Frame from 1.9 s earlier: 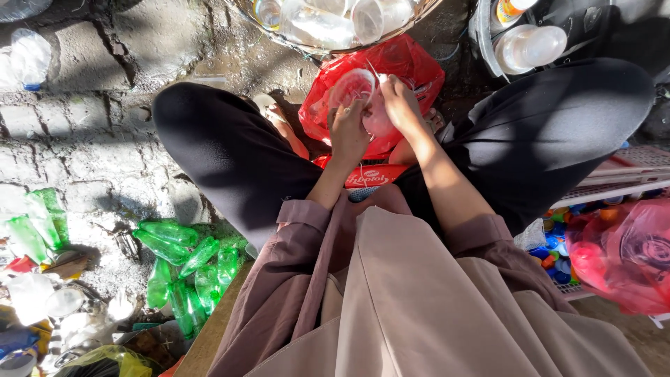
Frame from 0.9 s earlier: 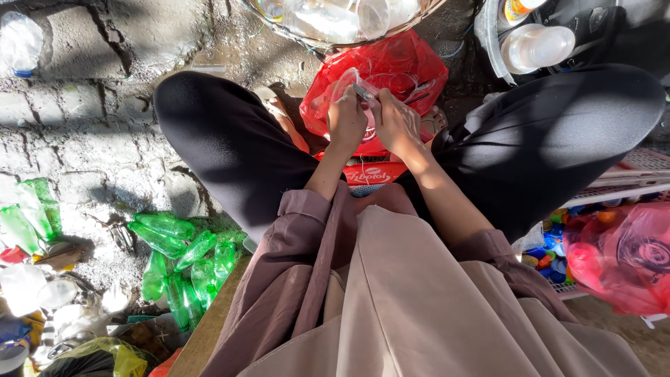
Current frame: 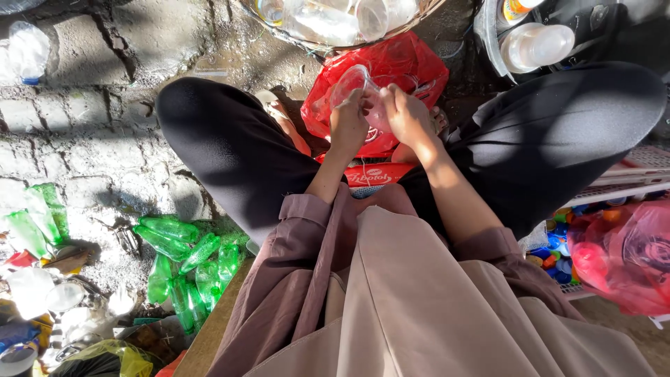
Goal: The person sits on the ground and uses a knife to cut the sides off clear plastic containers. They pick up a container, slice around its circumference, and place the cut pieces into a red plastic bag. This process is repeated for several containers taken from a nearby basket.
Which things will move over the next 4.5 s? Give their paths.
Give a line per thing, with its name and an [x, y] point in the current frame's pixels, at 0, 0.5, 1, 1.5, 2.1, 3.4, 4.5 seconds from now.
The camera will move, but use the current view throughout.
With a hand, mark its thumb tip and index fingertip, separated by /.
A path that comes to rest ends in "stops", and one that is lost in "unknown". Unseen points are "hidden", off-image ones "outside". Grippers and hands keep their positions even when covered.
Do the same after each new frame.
red-handled utility knife: [375, 89] [376, 88] [390, 75] [372, 90] [371, 96] [370, 95] [373, 100]
clear plastic cup: [363, 94] [364, 96] [381, 104] [368, 124] [361, 93] stops
left hand: [360, 108]/[373, 98] [358, 106]/[373, 98] [371, 116]/[389, 106] [369, 108]/[362, 107] [353, 101]/[367, 103] [363, 101]/[370, 103] [356, 104]/[362, 92]
right hand: [383, 92]/[387, 104] [383, 90]/[386, 103] [396, 80]/[402, 92] [368, 103]/[370, 93] [375, 100]/[384, 97] [372, 97]/[376, 102] [377, 104]/[385, 104]

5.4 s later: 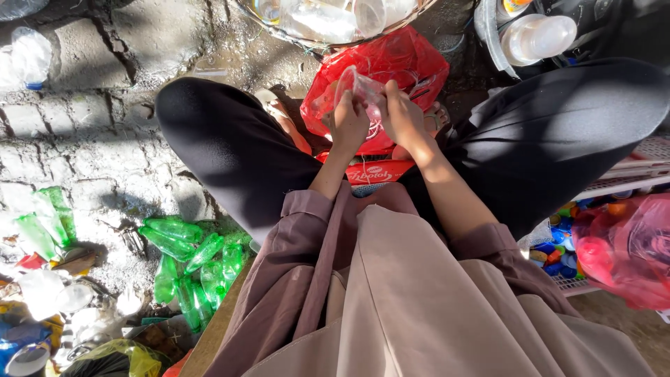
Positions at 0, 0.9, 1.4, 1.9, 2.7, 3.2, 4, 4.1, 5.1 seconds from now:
red-handled utility knife: [374, 96] [368, 91] [372, 94] [377, 82] [367, 93] [384, 83] [399, 90] [404, 85] [605, 26]
clear plastic cup: [361, 90] [356, 98] [358, 94] [366, 101] [356, 101] [364, 85] [356, 77] [352, 81] [567, 19]
left hand: [361, 103]/[361, 102] [361, 105]/[371, 100] [359, 100]/[367, 102] [362, 106]/[367, 103] [356, 103]/[364, 102] [357, 104]/[371, 90] [367, 109]/[370, 81] [368, 109]/[370, 96] [341, 46]/[327, 34]
right hand: [377, 94]/[385, 96] [371, 100]/[380, 96] [376, 95]/[383, 97] [381, 81]/[383, 89] [368, 100]/[378, 98] [390, 87]/[394, 94] [402, 93]/[412, 87] [397, 91]/[414, 80] [566, 41]/outside

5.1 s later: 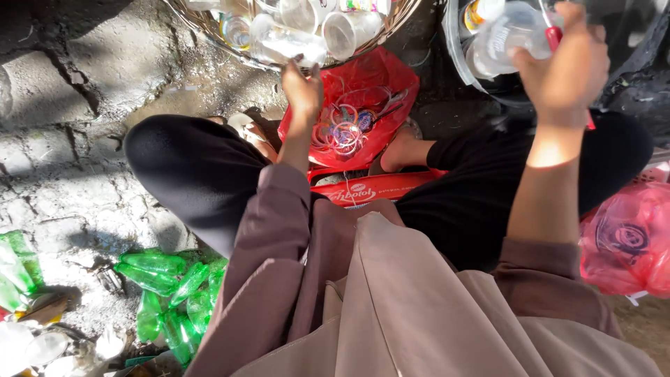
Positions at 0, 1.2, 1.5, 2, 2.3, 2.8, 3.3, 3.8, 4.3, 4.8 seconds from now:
red-handled utility knife: [554, 40] [408, 40] [393, 46] [434, 80] [417, 89] [356, 112] [343, 125] [352, 123] [358, 108] [349, 130]
clear plastic cup: [515, 40] [492, 66] stops
clear plastic cup: [289, 43] [332, 28] [332, 59] [368, 52] [359, 58] [324, 119] [321, 122] [322, 120] [340, 130] [327, 127]
small clear plastic container: hidden [285, 42] [285, 62] [275, 51] [280, 64] stops
left hand: [316, 67]/[301, 56] [271, 39]/[282, 32] [270, 57]/[272, 48] [253, 61]/[252, 50] [271, 37]/[262, 23] [325, 123]/[328, 125] [328, 128]/[337, 133] [330, 126]/[334, 127] [348, 133]/[355, 134] [335, 127]/[338, 131]
right hand: [522, 54]/[557, 13] [383, 41]/outside [367, 76]/[371, 42] [405, 95]/[408, 55] [392, 100]/[390, 64] [358, 122]/[366, 114] [350, 130]/[355, 126] [356, 130]/[362, 127] [359, 107]/[362, 112] [355, 136]/[362, 133]

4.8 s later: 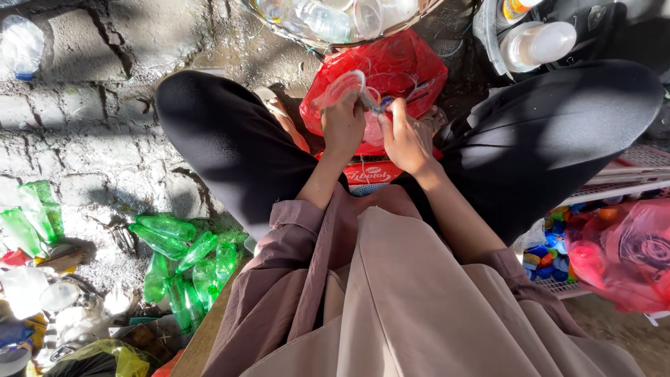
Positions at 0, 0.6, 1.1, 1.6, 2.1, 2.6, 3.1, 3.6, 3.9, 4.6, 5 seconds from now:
red-handled utility knife: [377, 108] [380, 102] [378, 102] [374, 99] [381, 97] [371, 99] [375, 100] [382, 95] [380, 103] [383, 88] [374, 101]
left hand: [361, 103]/[364, 109] [362, 110]/[370, 106] [358, 104]/[364, 94] [357, 101]/[365, 93] [362, 101]/[366, 102] [360, 105]/[363, 104] [360, 103]/[365, 95] [367, 105]/[373, 98] [363, 101]/[367, 99] [372, 116]/[371, 104] [362, 101]/[366, 102]
right hand: [382, 114]/[389, 113] [382, 110]/[387, 104] [382, 110]/[388, 110] [376, 109]/[385, 106] [384, 98]/[386, 97] [375, 105]/[380, 106] [379, 106]/[384, 109] [387, 98]/[391, 101] [388, 107]/[392, 108] [386, 83]/[382, 99] [376, 108]/[381, 108]

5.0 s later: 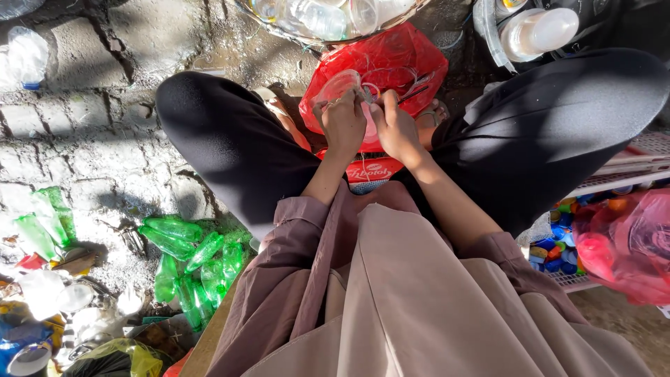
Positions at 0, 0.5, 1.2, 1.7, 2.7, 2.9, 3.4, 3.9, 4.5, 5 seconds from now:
red-handled utility knife: [370, 99] [368, 93] [374, 93] [380, 77] [371, 106] [370, 106] [378, 91] [370, 96] [379, 86] [370, 95]
clear plastic cup: [350, 99] [350, 106] [355, 100] [354, 102] [341, 100] [337, 86] [348, 82] [350, 92] [365, 108] [355, 95]
left hand: [358, 100]/[362, 101] [356, 105]/[364, 95] [361, 96]/[361, 87] [365, 105]/[368, 103] [366, 99]/[360, 101] [360, 101]/[354, 104] [362, 102]/[358, 92] [354, 98]/[359, 85] [370, 105]/[368, 93] [363, 97]/[363, 92]
right hand: [372, 107]/[377, 106] [369, 96]/[376, 99] [377, 96]/[380, 101] [386, 78]/[383, 90] [377, 110]/[372, 90] [380, 114]/[367, 94] [382, 93]/[372, 74] [373, 104]/[382, 99] [382, 86]/[385, 93] [373, 105]/[383, 101]

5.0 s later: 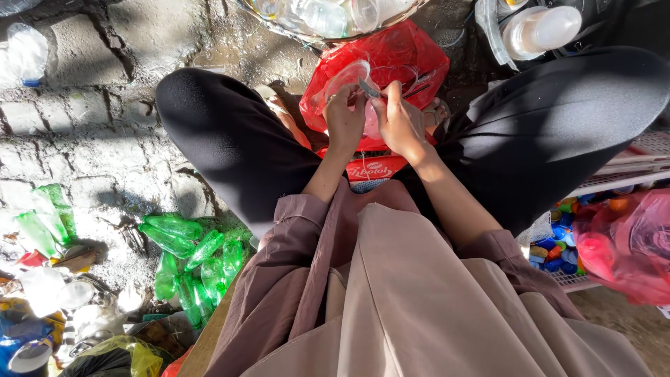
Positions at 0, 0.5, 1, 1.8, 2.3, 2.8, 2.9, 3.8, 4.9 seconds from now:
red-handled utility knife: [372, 92] [384, 78] [368, 94] stops
clear plastic cup: [356, 92] [359, 96] [349, 88] [351, 95] [352, 101] [346, 92] [349, 95] [352, 97] [368, 82]
left hand: [364, 94]/[364, 89] [367, 108]/[370, 99] [358, 95]/[361, 91] [360, 96]/[364, 96] [366, 109]/[367, 110] [354, 99]/[360, 101] [353, 99]/[361, 103] [360, 99]/[361, 100] [358, 98]/[362, 95]
right hand: [375, 102]/[385, 98] [388, 80]/[394, 83] [370, 102]/[378, 100] [374, 99]/[379, 95] [373, 95]/[381, 94] [370, 100]/[378, 101] [371, 104]/[380, 102] [374, 92]/[377, 101] [372, 100]/[381, 91]

